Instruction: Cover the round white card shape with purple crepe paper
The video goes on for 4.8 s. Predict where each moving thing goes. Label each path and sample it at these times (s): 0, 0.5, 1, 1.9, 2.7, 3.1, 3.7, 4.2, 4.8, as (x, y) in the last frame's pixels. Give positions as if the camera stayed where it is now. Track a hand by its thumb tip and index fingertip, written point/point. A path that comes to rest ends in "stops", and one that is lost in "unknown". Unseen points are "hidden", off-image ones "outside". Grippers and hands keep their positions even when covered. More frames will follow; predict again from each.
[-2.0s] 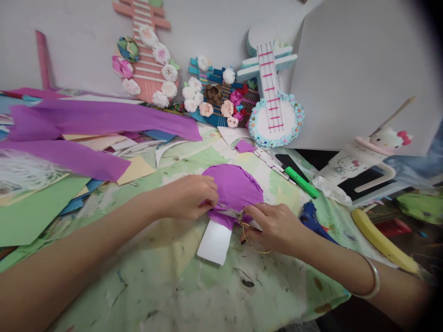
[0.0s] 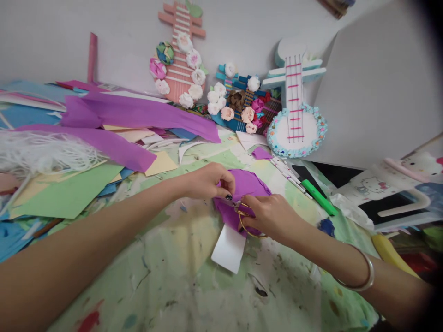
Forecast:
round white card covered in purple crepe paper: (241, 197) (240, 197) (244, 205) (248, 202) (248, 202) (247, 201) (248, 203) (252, 203) (277, 191)
gold-handled scissors: (239, 207) (238, 204) (291, 202) (290, 213) stops
left hand: (225, 194)/(230, 198) (233, 190)/(231, 192) (223, 185)/(229, 189) (239, 204)/(243, 208) (229, 216)/(230, 226) (233, 215)/(234, 224) (232, 216)/(231, 223) (240, 240)/(242, 234) (293, 90)/(260, 129)
right hand: (244, 215)/(246, 207) (242, 212)/(244, 205) (292, 208)/(292, 199) (256, 221)/(250, 218) (250, 237)/(242, 238) (250, 238)/(241, 236) (273, 240)/(263, 233) (293, 232)/(287, 224) (304, 173)/(297, 177)

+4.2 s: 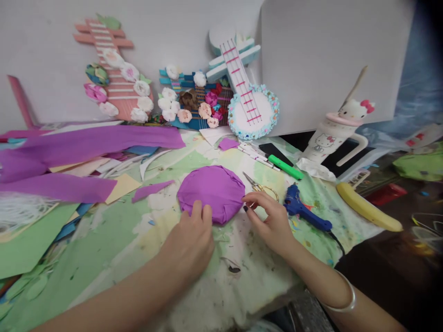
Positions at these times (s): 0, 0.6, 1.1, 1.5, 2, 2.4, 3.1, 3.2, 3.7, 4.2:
round white card covered in purple crepe paper: (210, 196) (196, 182) (197, 230) (196, 240) (196, 236) (197, 236) (193, 232) (193, 233) (186, 210) (184, 201)
left hand: (208, 232)/(210, 226) (135, 98)/(156, 134) (185, 187)/(183, 184) (184, 195)/(182, 190) (180, 207)/(189, 190) (183, 203)/(193, 186) (170, 202)/(177, 187) (171, 204)/(176, 190) (162, 210)/(168, 197) (170, 222)/(183, 219)
right hand: (251, 208)/(243, 204) (220, 158)/(221, 162) (214, 172)/(218, 186) (206, 185)/(204, 191) (209, 176)/(208, 184) (204, 190)/(201, 184) (216, 181)/(220, 178) (217, 182)/(222, 180) (223, 195)/(220, 176) (219, 213)/(210, 223)

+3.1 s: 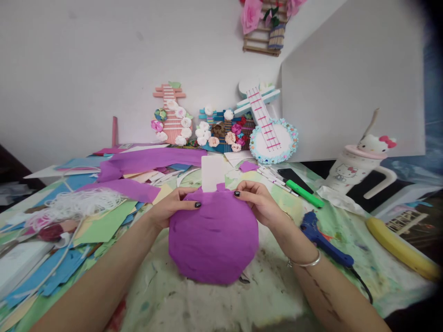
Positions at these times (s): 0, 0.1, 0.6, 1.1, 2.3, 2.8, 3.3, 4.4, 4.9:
round white card covered in purple crepe paper: (214, 232) (215, 232) (213, 212) (209, 209) (207, 214) (203, 211) (205, 213) stops
blue hot glue gun: (322, 241) (322, 241) (322, 241) (322, 241) hidden (270, 214) (261, 246) (258, 251) (291, 244)
left hand: (201, 206)/(206, 197) (202, 207)/(205, 199) (198, 209)/(202, 201) (196, 224)/(206, 224) (214, 235)/(217, 231) (195, 243)/(200, 234) (199, 249)/(209, 239) (203, 255)/(214, 244) (203, 253)/(213, 242)
right hand: (235, 195)/(238, 194) (235, 196)/(239, 195) (239, 204)/(238, 191) (235, 223)/(227, 230) unknown

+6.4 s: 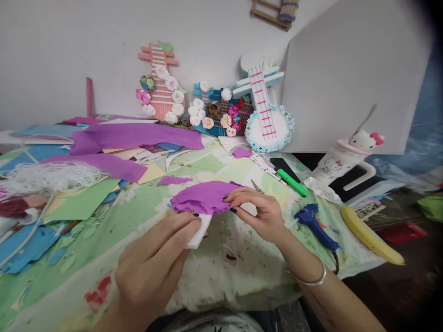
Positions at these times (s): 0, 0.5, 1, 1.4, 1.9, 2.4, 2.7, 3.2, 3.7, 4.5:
round white card covered in purple crepe paper: (204, 199) (207, 201) (206, 205) (208, 204) (207, 208) (206, 213) (205, 212) (208, 204) (208, 204) (204, 189)
left hand: (187, 234)/(203, 225) (189, 245)/(207, 235) (187, 255)/(207, 241) (187, 253)/(206, 240) (190, 262)/(211, 246) (191, 279)/(211, 263) (192, 279)/(210, 263) (183, 253)/(203, 241) (183, 250)/(203, 239) (174, 237)/(189, 224)
right hand: (236, 207)/(231, 209) (236, 209)/(233, 209) (237, 216)/(238, 215) (239, 215)/(235, 217) (238, 222)/(236, 220) (234, 231)/(234, 229) (234, 230)/(234, 227) (245, 227)/(233, 224) (233, 223)/(225, 218) (247, 208)/(239, 196)

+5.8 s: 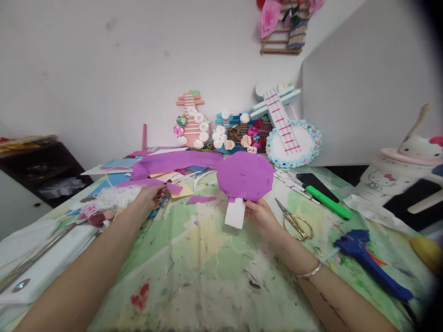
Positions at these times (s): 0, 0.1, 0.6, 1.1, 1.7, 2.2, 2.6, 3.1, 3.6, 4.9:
round white card covered in purple crepe paper: (244, 179) (243, 185) (243, 187) stops
long purple crepe paper strip: (152, 183) (152, 183) (209, 204) (222, 215) (226, 211) (231, 199) (245, 218) (253, 216) (253, 217) (249, 220)
right hand: (242, 200)/(241, 197) (242, 200)/(242, 198) (241, 201)/(238, 205) (251, 214)/(248, 197) (279, 218)/(260, 197) (279, 193)/(278, 196) (294, 207)/(298, 212) (299, 204)/(303, 207) (304, 208)/(307, 207) (256, 208)/(255, 210)

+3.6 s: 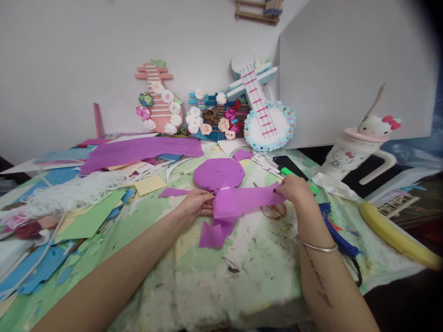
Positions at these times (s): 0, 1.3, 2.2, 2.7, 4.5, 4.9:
round white card covered in purple crepe paper: (219, 174) (219, 175) (217, 176) (216, 178) (218, 132) (227, 137)
long purple crepe paper strip: (230, 204) (226, 208) (220, 207) (221, 205) (226, 196) (230, 198)
left hand: (217, 197)/(215, 199) (219, 198)/(219, 200) (210, 198)/(211, 198) (213, 198)/(213, 196) (220, 181)/(215, 184) (219, 182)/(215, 184)
right hand: (278, 189)/(281, 188) (234, 194)/(232, 197) (232, 193)/(236, 190) (238, 189)/(235, 188) unknown

